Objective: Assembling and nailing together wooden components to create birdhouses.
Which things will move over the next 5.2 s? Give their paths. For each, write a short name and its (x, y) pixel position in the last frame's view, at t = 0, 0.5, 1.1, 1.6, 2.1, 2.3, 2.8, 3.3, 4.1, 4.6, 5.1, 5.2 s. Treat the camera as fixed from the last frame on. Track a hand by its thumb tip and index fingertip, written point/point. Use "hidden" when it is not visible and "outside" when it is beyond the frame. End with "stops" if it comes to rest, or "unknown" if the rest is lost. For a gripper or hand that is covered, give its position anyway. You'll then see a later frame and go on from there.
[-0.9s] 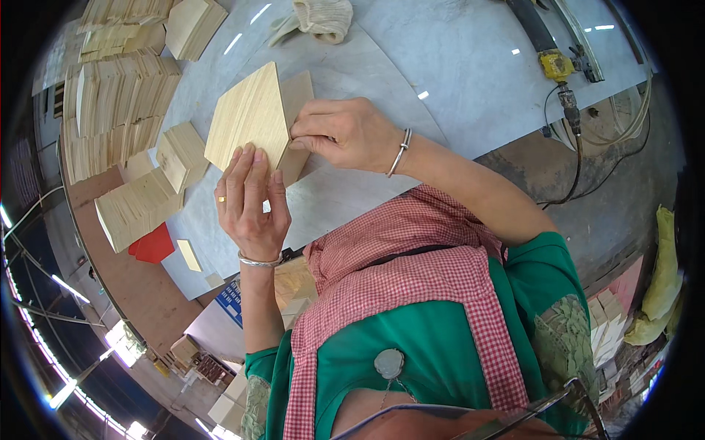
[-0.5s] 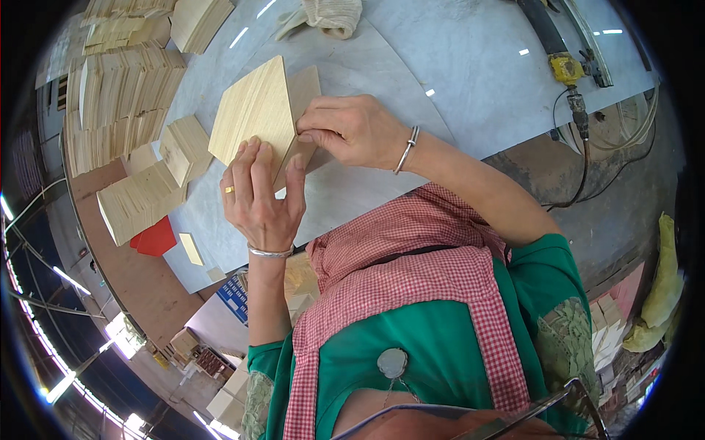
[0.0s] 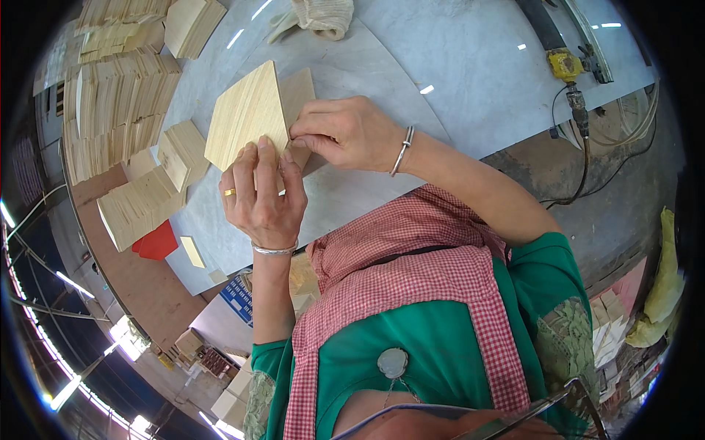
pentagonal wooden birdhouse body: (258, 121) (250, 126) (212, 158) (214, 164) (216, 160) (216, 159) (213, 165) (197, 192) (197, 189) (216, 164) (210, 168) (208, 166)
yellow and black pneumatic nail gun: (550, 26) (550, 26) outside (541, 23) (317, 142) (319, 143) (317, 146) (289, 193) (281, 194) (455, 67) (565, 24) (565, 18)
left hand: (279, 152)/(266, 138) (280, 152)/(269, 138) (284, 153)/(269, 133) (296, 151)/(274, 130) (298, 149)/(280, 129) (299, 148)/(279, 130) (294, 150)/(276, 132) (242, 160)/(255, 139) (243, 160)/(256, 141) (298, 150)/(269, 134) (273, 194)/(266, 148) (265, 203)/(259, 153)
right hand: (302, 143)/(299, 135) (301, 139)/(301, 133) (539, 37)/(556, 3) (549, 79)/(546, 42) (354, 214)/(378, 177) (354, 216)/(378, 175) (363, 217)/(382, 182) (325, 262)/(351, 211) (322, 259)/(346, 206) (471, 143)/(486, 101) (559, 54)/(562, 42) (564, 44)/(565, 25)

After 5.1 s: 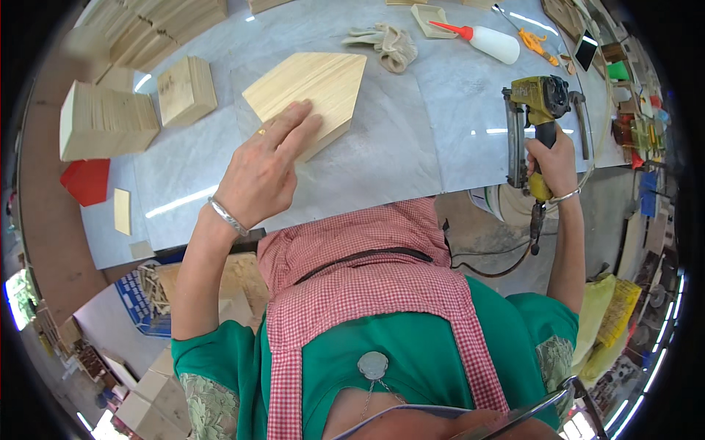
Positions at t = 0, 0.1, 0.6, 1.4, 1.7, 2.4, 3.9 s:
pentagonal wooden birdhouse body: (308, 97) (318, 92) (372, 125) (372, 125) (348, 102) (262, 127) (293, 174)
yellow and black pneumatic nail gun: (540, 123) (540, 120) (522, 112) (530, 112) (519, 113) stops
left hand: (286, 166)/(316, 120) (279, 170)/(309, 120) (383, 61)/(351, 48) (353, 93)/(350, 24) (325, 120)/(317, 46) (222, 105)/(262, 47) (260, 199)/(264, 149)
right hand: (528, 140)/(531, 133) (531, 135)/(535, 124) (515, 133)/(531, 111) (509, 124)/(532, 110) (466, 120)/(475, 104) (358, 146)/(357, 121) (319, 150)/(300, 149)

